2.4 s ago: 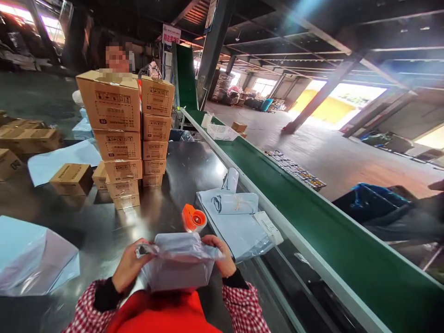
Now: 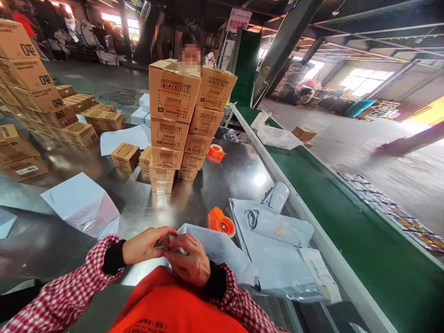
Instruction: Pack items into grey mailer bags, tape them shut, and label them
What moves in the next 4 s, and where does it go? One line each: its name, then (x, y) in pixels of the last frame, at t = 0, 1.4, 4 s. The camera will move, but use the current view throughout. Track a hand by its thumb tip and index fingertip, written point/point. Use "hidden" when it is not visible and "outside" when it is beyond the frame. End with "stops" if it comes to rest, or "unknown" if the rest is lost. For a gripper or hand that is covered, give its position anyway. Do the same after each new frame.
box in grey mailer bag: (212, 252) (199, 253) (200, 191)
left hand: (170, 251)/(179, 238) (178, 268)/(193, 271) (192, 258)/(192, 263)
right hand: (169, 258)/(160, 257) (293, 323)/outside (206, 248)/(198, 249)

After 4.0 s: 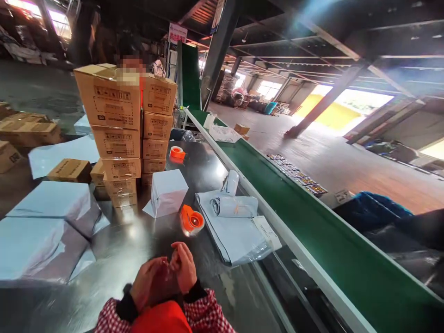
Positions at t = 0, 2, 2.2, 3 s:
box in grey mailer bag: (168, 192) (168, 192) (171, 192) (184, 214)
orange tape dispenser: (191, 220) (191, 220) (194, 219) (233, 229)
right hand: (178, 245)/(171, 249) (204, 295)/(200, 289) (189, 229)/(191, 215) (250, 224)/(237, 221)

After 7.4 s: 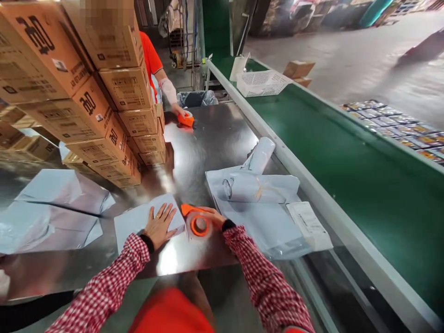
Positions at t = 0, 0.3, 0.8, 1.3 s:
box in grey mailer bag: (148, 225) (150, 226) (148, 214) (154, 214)
orange tape dispenser: (198, 222) (190, 251) (179, 225) (135, 293)
left hand: (173, 228)/(175, 211) (176, 219)/(171, 203) (152, 245)/(163, 231) (162, 245)/(171, 228)
right hand: (201, 224)/(195, 221) (197, 243)/(190, 239) (183, 230)/(179, 225) (135, 300)/(135, 279)

